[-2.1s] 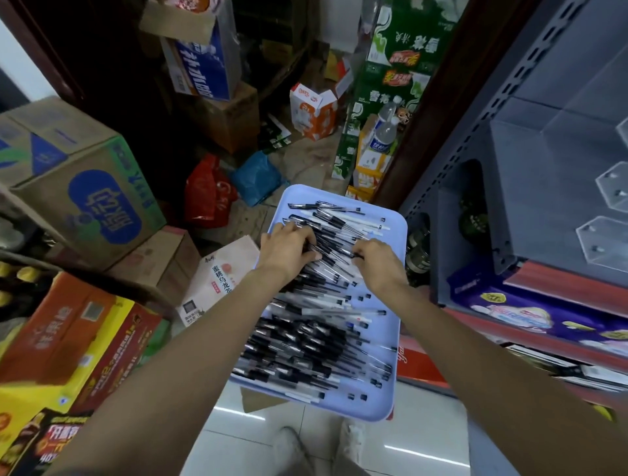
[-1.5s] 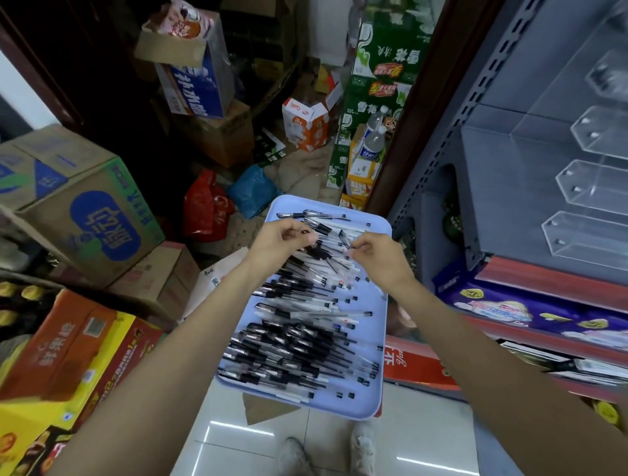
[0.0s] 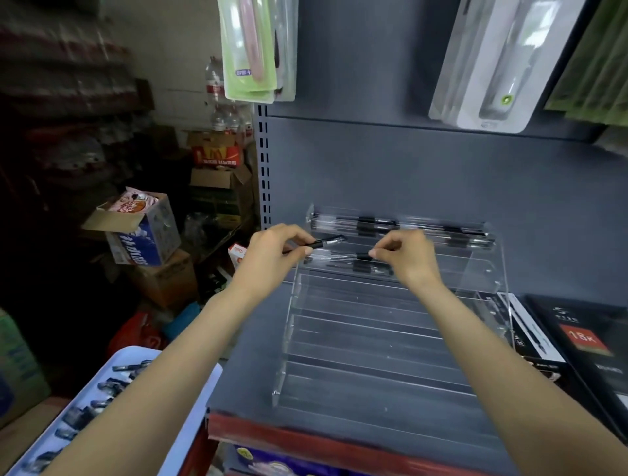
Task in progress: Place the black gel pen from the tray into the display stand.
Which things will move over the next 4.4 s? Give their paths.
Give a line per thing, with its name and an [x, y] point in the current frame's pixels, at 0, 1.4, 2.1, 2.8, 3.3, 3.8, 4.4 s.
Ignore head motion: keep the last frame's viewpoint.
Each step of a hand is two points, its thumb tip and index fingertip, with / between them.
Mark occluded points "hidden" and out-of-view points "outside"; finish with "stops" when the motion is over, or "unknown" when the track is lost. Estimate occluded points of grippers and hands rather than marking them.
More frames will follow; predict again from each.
black gel pen: [316, 242] [345, 260] hidden hidden hidden hidden hidden
left hand: [310, 246]/[313, 240] [305, 254]/[304, 233] [270, 269]/[273, 258] [52, 446]/[68, 426] [81, 454]/[104, 415] [81, 435]/[98, 409] [86, 423]/[101, 407]
right hand: [369, 250]/[372, 251] [379, 251]/[377, 253] [312, 260]/[308, 260] [121, 427]/[137, 395] [145, 430]/[160, 408] [147, 415]/[153, 418] [158, 400]/[155, 413]

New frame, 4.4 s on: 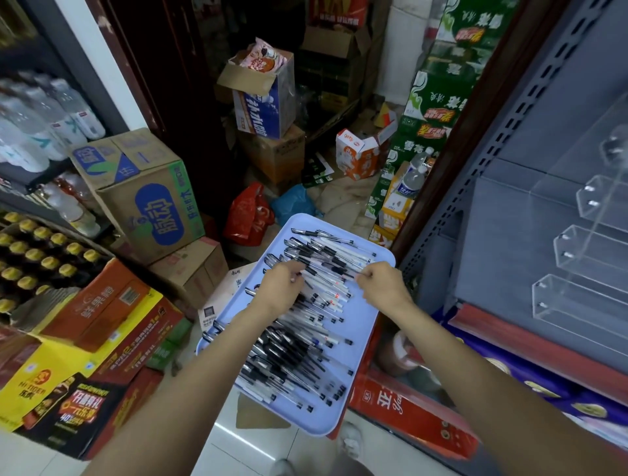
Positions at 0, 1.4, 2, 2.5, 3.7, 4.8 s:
black gel pen: [306, 277] outside outside outside outside outside
black gel pen: [341, 270] outside outside outside hidden hidden
left hand: [300, 273]/[304, 263] outside outside outside outside [417, 252]/[415, 252]
right hand: [362, 272]/[373, 284] outside outside outside outside [458, 276]/[442, 262]

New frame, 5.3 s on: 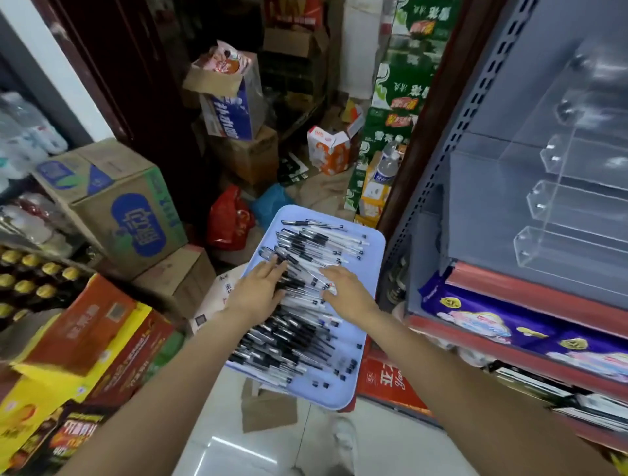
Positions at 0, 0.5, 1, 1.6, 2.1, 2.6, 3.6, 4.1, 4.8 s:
black gel pen: hidden hidden [280, 271] [536, 151] outside outside outside outside outside
black gel pen: hidden hidden [303, 262] [552, 148] outside outside outside hidden hidden
left hand: [284, 285]/[284, 255] [280, 283]/[283, 261] [275, 258]/[276, 255] [519, 174]/[497, 191] outside outside outside outside outside
right hand: [321, 289]/[320, 266] [306, 275]/[311, 274] [316, 267]/[320, 280] [556, 151]/[565, 126] outside outside outside outside outside

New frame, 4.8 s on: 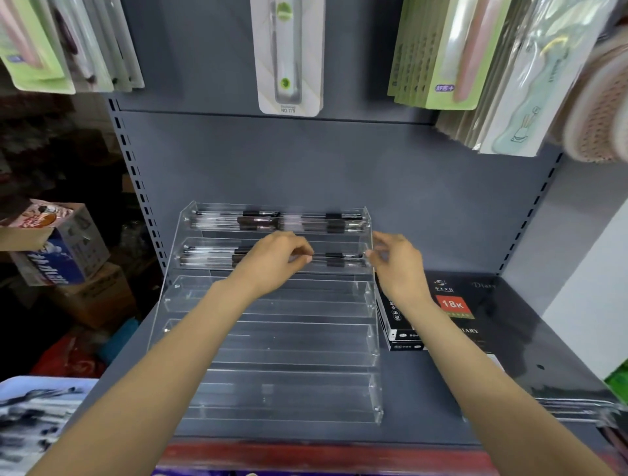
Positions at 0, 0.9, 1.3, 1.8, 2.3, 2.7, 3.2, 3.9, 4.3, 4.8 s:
black gel pen: hidden hidden hidden outside outside [83, 332] [245, 260] [266, 226] [306, 242] [329, 251]
black gel pen: hidden hidden hidden outside outside [60, 330] [312, 247] [316, 256] [327, 256] hidden
left hand: [309, 254]/[312, 253] outside outside outside outside [91, 343]/[74, 366] [243, 265]/[245, 267] [249, 240]/[257, 231] [289, 243]/[294, 241] [313, 243]/[315, 243]
right hand: [369, 250]/[369, 233] outside outside outside outside [94, 316]/[107, 284] [354, 243]/[351, 240] [350, 250]/[345, 253] [366, 251]/[372, 229] [364, 256]/[366, 236]

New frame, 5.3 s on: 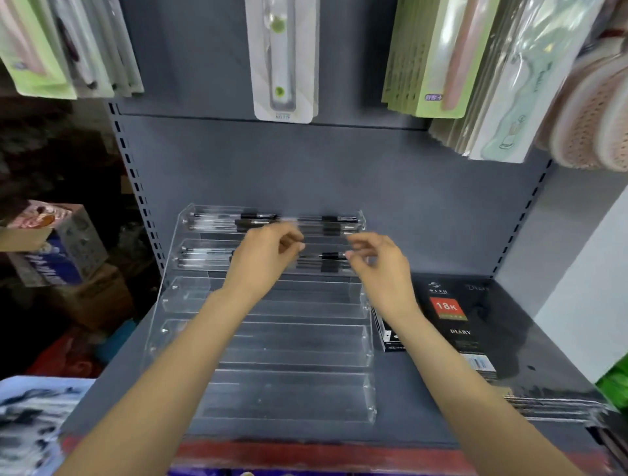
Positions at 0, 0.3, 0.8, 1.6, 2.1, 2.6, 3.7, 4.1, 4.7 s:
black gel pen: hidden hidden hidden outside outside [23, 345] [325, 254] [329, 255] [342, 256]
black gel pen: hidden hidden hidden outside outside outside [364, 230] [355, 227] [215, 240]
left hand: [300, 242]/[301, 239] [172, 300]/[179, 298] outside outside outside outside [306, 246]/[309, 246] [314, 251]/[316, 246] [159, 253]/[149, 227]
right hand: [349, 251]/[346, 237] [214, 306]/[202, 302] outside outside outside [10, 373]/[26, 345] [402, 237]/[403, 234] [397, 234]/[396, 228] [261, 238]/[254, 235]

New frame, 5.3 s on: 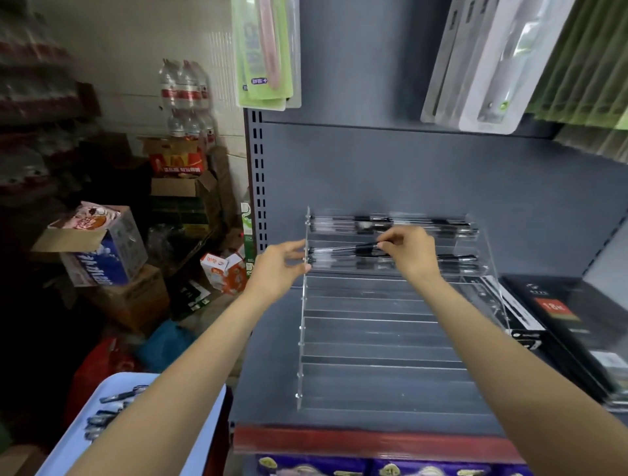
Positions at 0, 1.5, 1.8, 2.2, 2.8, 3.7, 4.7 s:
black gel pen: hidden hidden hidden hidden outside [141, 357] [457, 255]
black gel pen: hidden hidden hidden hidden outside [157, 360] [505, 228]
left hand: [311, 264]/[305, 236] [212, 343]/[217, 331] outside/[61, 462] outside outside [154, 371]/[131, 399] [433, 251]/[439, 247]
right hand: [380, 243]/[377, 241] [260, 332]/[248, 329] [120, 451]/[114, 441] outside outside [159, 400]/[158, 417] [550, 237]/[559, 234]

